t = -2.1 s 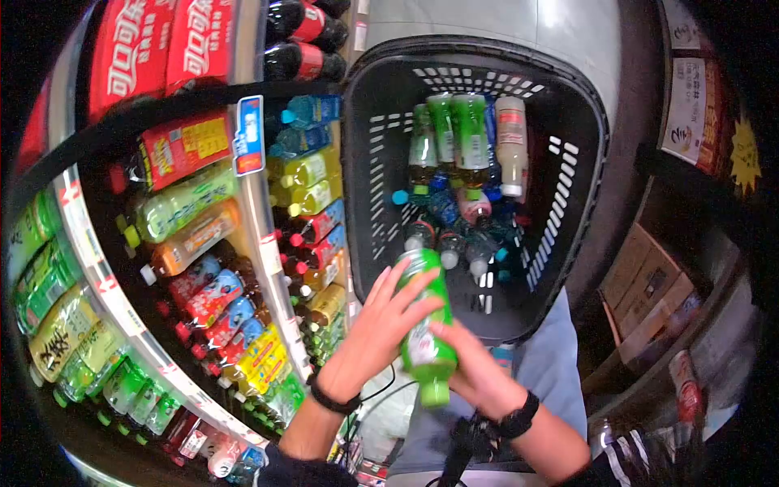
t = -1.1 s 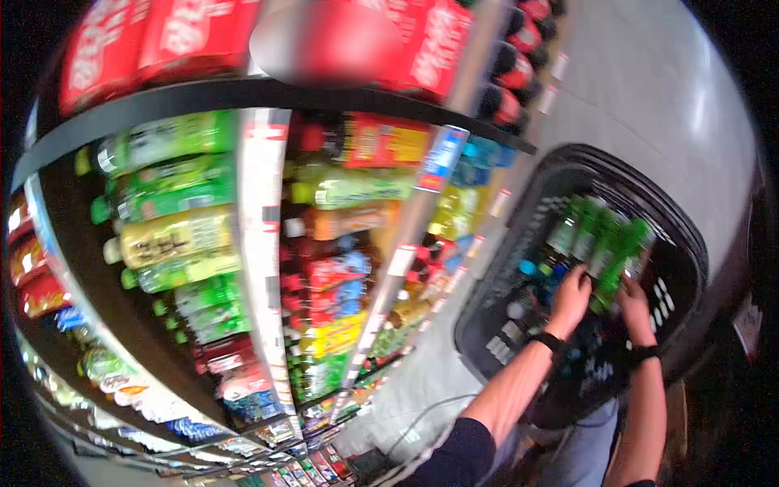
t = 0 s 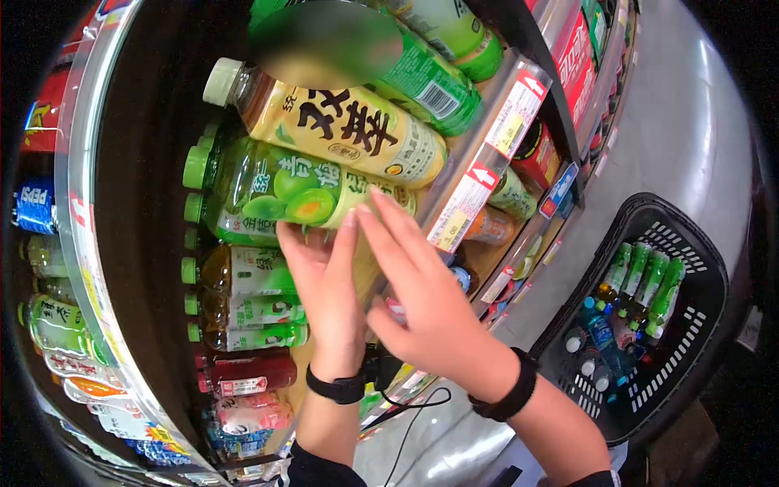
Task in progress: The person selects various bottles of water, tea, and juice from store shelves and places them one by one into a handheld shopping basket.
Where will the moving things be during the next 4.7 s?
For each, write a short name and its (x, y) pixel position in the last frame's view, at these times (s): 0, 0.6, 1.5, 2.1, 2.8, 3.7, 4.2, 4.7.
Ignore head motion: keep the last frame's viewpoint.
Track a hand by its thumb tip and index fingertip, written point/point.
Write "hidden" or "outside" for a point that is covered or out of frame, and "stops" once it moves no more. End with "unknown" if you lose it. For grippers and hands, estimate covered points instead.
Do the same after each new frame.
green plum tea bottle with pale label: (298, 192) (451, 312) (696, 300) (679, 309) (677, 317) stops
yellow-label tea bottle with white cap: (335, 124) (335, 124) (335, 124) (335, 124) (335, 124) (657, 318) (654, 371) (632, 380)
left hand: (351, 219)/(301, 194) (472, 304)/(421, 282) (681, 322)/(681, 309) (666, 322)/(664, 324) (466, 264)/(410, 231) (647, 364)/(668, 340) (631, 387)/(650, 360) (615, 391)/(615, 384)
right hand: (385, 301)/(367, 209) (517, 420)/(507, 304) (681, 314)/(695, 301) (660, 340)/(666, 327) (541, 249)/(536, 204) (682, 343)/(665, 278) (652, 373)/(643, 373) (618, 391)/(637, 383)

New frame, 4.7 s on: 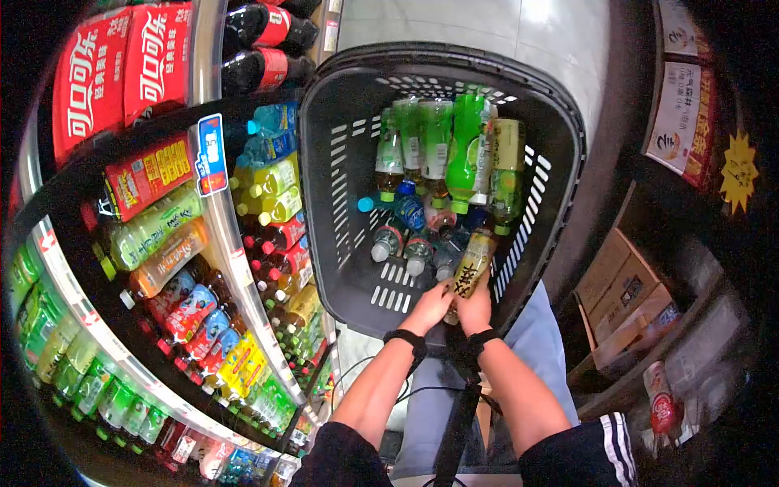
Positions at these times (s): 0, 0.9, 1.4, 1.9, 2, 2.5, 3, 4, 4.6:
yellow-label tea bottle with white cap: (471, 270) (469, 240) (480, 222) (466, 245) stops
green tea bottle with dark green cap: (34, 323) (34, 323) (34, 323) (34, 323) (34, 323) (54, 389) (361, 362) (404, 220) (398, 221)
left hand: (452, 291)/(453, 279) (462, 276)/(467, 271) (412, 291)/(416, 278) unknown
right hand: (455, 291)/(484, 267) (469, 265)/(487, 237) (467, 252)/(473, 238) (109, 372)/(87, 347) unknown

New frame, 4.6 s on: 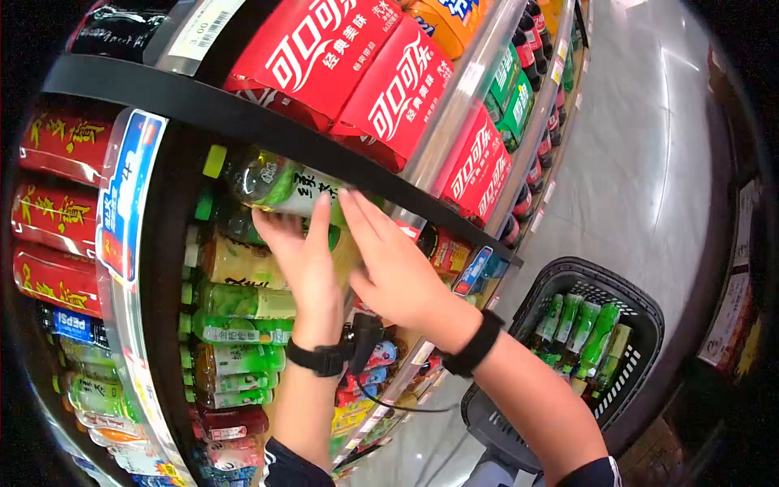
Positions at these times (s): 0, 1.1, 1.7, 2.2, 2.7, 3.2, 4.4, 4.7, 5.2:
black shopping basket: (572, 359) (572, 359) (572, 359) (572, 359) (571, 358) (588, 327) (627, 253) (636, 223) (646, 182)
green tea bottle with white label and lime cap: (298, 191) (549, 409) (526, 372) (550, 317) stops
left hand: (315, 199)/(275, 187) (533, 413)/(535, 408) (530, 392)/(525, 384) (495, 381)/(487, 364) (494, 376)/(482, 363) (520, 338)/(507, 323) (572, 251)/(558, 238) (587, 213)/(570, 204) (601, 156)/(586, 146)
right hand: (360, 267)/(352, 201) (540, 414)/(557, 394) (510, 425)/(511, 414) (602, 398)/(605, 380) (628, 384)/(649, 374) (651, 343)/(671, 333) (692, 248)/(707, 229) (698, 213)/(710, 197) (697, 160)/(706, 145)

